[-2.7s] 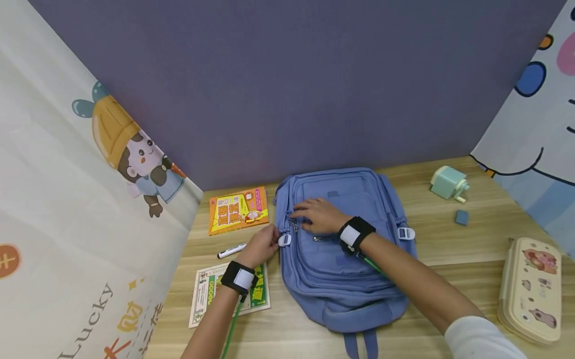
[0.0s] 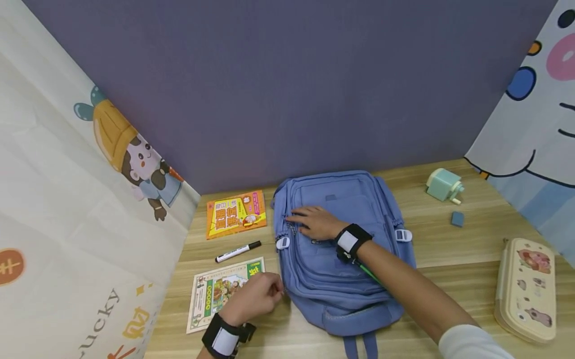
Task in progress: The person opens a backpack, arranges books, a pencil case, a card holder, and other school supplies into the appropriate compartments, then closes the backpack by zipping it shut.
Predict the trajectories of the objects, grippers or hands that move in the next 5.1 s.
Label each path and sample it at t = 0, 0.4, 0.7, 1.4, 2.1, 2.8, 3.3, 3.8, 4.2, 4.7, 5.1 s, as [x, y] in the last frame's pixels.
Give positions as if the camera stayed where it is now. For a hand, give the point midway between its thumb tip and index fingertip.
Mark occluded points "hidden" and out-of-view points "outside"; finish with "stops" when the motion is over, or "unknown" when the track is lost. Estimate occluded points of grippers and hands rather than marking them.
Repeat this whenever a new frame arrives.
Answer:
left hand: [285, 298] [300, 307] [298, 306] [285, 285] [300, 294] [298, 296] [297, 294] [295, 294] [328, 295] [345, 299] [342, 289]
right hand: [295, 224] [294, 224] [287, 245] [299, 299] [308, 305] [351, 315] [373, 315] [392, 305] [391, 304] [385, 310] [397, 304]

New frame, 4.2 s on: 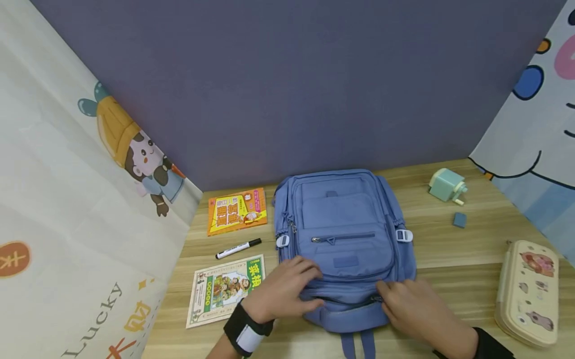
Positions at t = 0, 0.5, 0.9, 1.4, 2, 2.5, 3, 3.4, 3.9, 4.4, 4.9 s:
left hand: [326, 294] [343, 299] [340, 288] [338, 288] [339, 289] [338, 291] [339, 293] [339, 292] [336, 293] [337, 277] [332, 254]
right hand: [389, 304] [383, 310] [395, 305] [430, 286] [434, 263] [426, 249] [420, 237] [415, 231] [414, 227] [358, 264] [351, 259]

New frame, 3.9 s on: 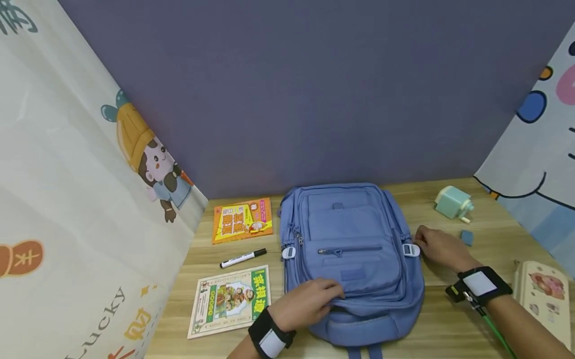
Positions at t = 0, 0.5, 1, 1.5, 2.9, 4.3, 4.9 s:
orange book: [243, 220] [243, 220] [243, 220] [243, 220] [245, 222] [331, 317] [335, 318]
left hand: [342, 306] [344, 290] [340, 265] [255, 205] [247, 209] [327, 296] [346, 304]
right hand: [421, 241] [365, 277] [358, 271] [363, 256] [362, 263] [363, 247] [364, 246]

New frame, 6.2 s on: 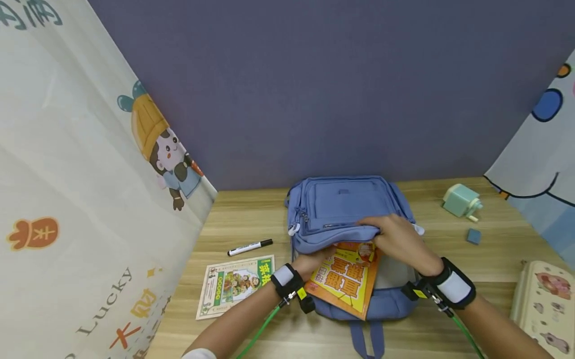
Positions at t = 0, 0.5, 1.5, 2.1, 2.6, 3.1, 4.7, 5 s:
orange book: [345, 278] [343, 276] [352, 281] [352, 293] [350, 274] [349, 257] [357, 245] hidden
right hand: [371, 232] [371, 231] [377, 219] [374, 221] [373, 223] [372, 223] [370, 227] [369, 230]

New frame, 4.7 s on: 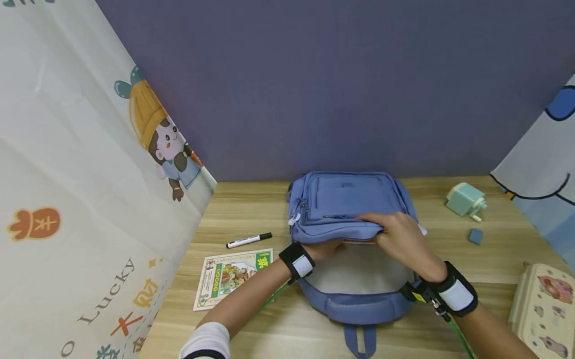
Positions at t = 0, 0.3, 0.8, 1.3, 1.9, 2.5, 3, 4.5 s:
cream and green book: [234, 279] [234, 279] [234, 279] [235, 278] [236, 281] [243, 280] [302, 309] hidden
left hand: [354, 248] [358, 268] [256, 239] [236, 264] [233, 267] [235, 264] [290, 283] unknown

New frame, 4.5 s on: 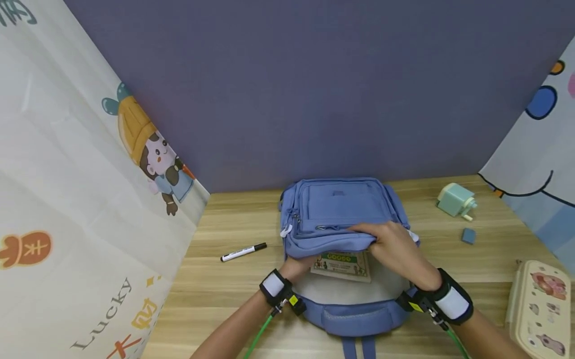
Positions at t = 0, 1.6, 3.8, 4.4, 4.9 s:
right hand: [364, 236] [363, 249] unknown

